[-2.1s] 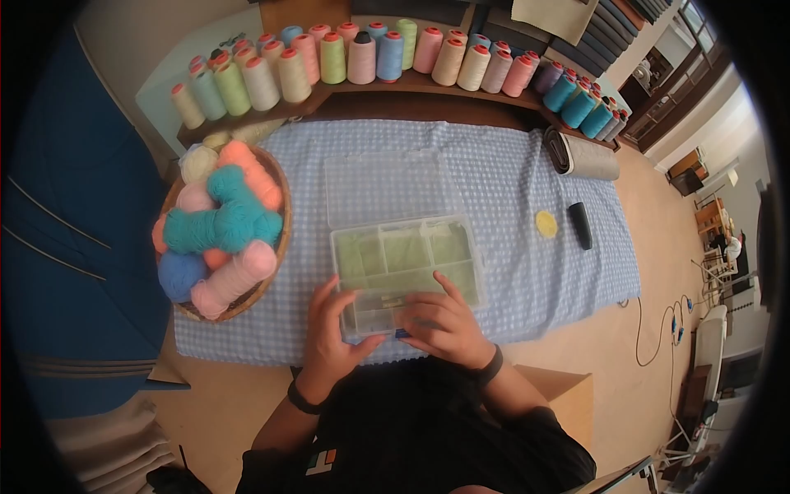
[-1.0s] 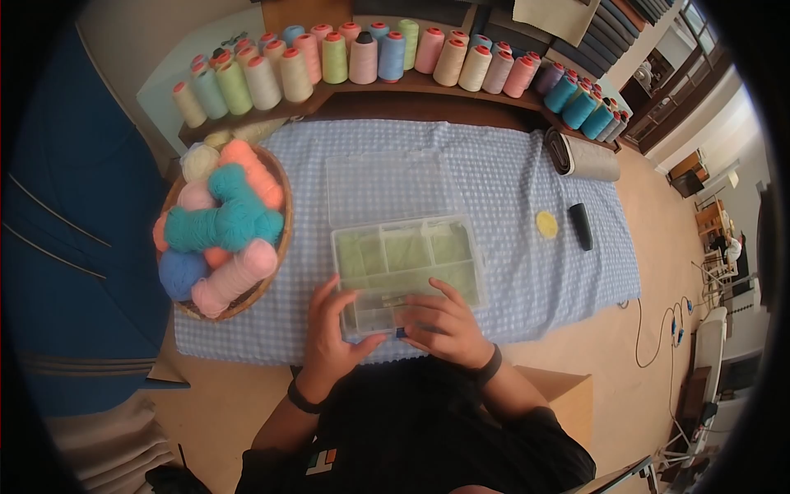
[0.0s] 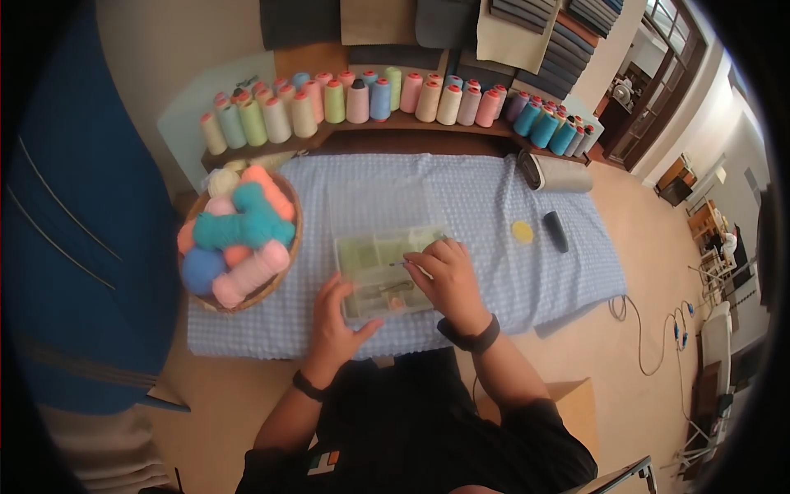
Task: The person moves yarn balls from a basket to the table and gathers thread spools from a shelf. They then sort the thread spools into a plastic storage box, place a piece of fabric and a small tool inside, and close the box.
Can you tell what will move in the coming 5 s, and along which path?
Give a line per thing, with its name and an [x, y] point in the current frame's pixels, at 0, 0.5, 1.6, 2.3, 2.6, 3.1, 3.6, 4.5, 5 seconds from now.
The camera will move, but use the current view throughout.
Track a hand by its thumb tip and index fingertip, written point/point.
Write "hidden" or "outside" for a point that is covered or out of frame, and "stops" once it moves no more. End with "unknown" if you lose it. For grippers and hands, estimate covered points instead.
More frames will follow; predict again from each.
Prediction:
small clear plastic box with blue latch: [393, 296] [388, 292] [389, 293] [390, 293] [389, 293] [388, 294] [387, 298] [379, 309] [402, 317]
metal thread snips: [395, 287] [395, 287] [390, 283] [480, 240] [471, 244] stops
left hand: [378, 320]/[350, 283] [374, 320]/[350, 278] [375, 324]/[352, 279] [375, 324]/[352, 280] [375, 325]/[351, 281] [376, 324]/[350, 283] [377, 330]/[350, 288] [382, 339]/[362, 305] [411, 345]/[419, 317]
right hand: [409, 271]/[410, 259] [410, 301]/[402, 286] [407, 290]/[408, 284] [487, 252]/[492, 249] [474, 255]/[480, 248] [401, 306]/[394, 297] [395, 304]/[394, 299] [392, 317]/[388, 306] [404, 331]/[394, 318]

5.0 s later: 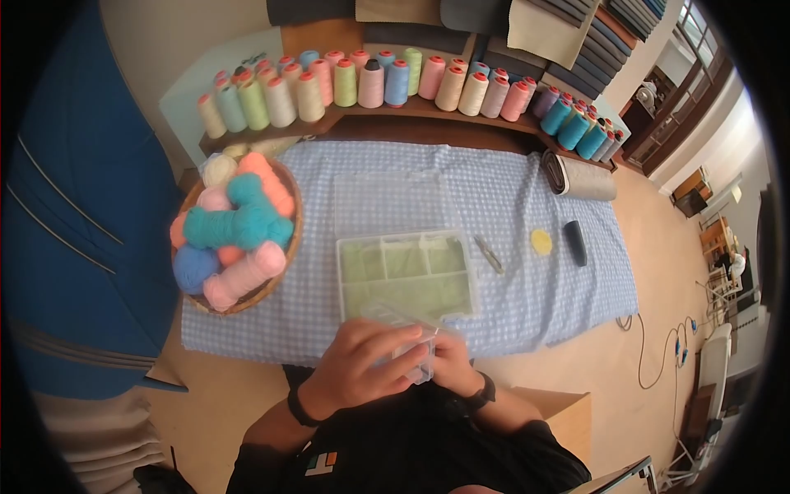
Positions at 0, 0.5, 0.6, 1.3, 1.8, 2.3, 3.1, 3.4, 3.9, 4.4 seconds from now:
small clear plastic box with blue latch: [404, 343] [408, 344] [408, 344] [402, 344] [395, 344] [372, 338] [369, 305] stops
left hand: [411, 371]/[421, 349] [409, 366]/[437, 345] [408, 366]/[435, 345] [404, 370]/[427, 350] [398, 371]/[415, 352] [376, 360]/[361, 321] [355, 333]/[327, 282] stops
right hand: [405, 350]/[395, 336] [406, 346]/[395, 339] [407, 346]/[395, 339] [404, 347]/[387, 329] [407, 344]/[399, 329] [462, 334]/[462, 322] [505, 247]/[508, 241] [501, 249]/[501, 240] [500, 251]/[504, 245] [501, 251]/[502, 246]

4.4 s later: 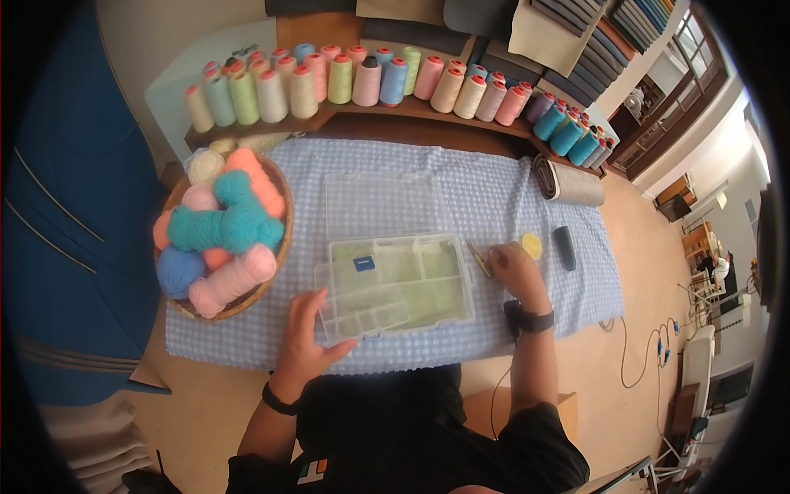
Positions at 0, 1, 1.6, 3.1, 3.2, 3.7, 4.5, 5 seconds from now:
right hand: [493, 256]/[494, 251] [493, 255]/[495, 252] [492, 255]/[494, 251] [409, 313]/[404, 293] [422, 308]/[421, 284] [409, 295]/[401, 272] [399, 329]/[401, 314] [384, 335]/[382, 314]

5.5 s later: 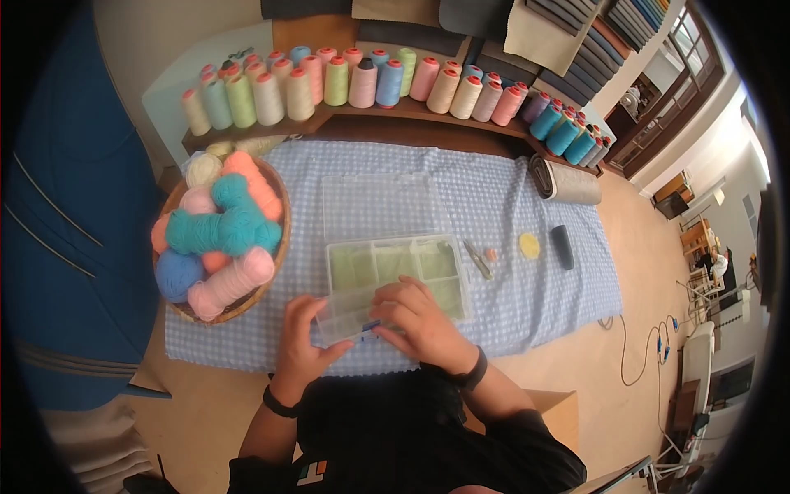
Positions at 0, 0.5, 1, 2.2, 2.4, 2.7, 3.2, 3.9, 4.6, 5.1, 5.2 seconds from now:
right hand: [376, 331]/[376, 315] [380, 326]/[368, 317] [380, 326]/[372, 321] [382, 342]/[380, 332] [381, 344]/[380, 333] [382, 346]/[376, 330] [379, 344]/[364, 318] stops

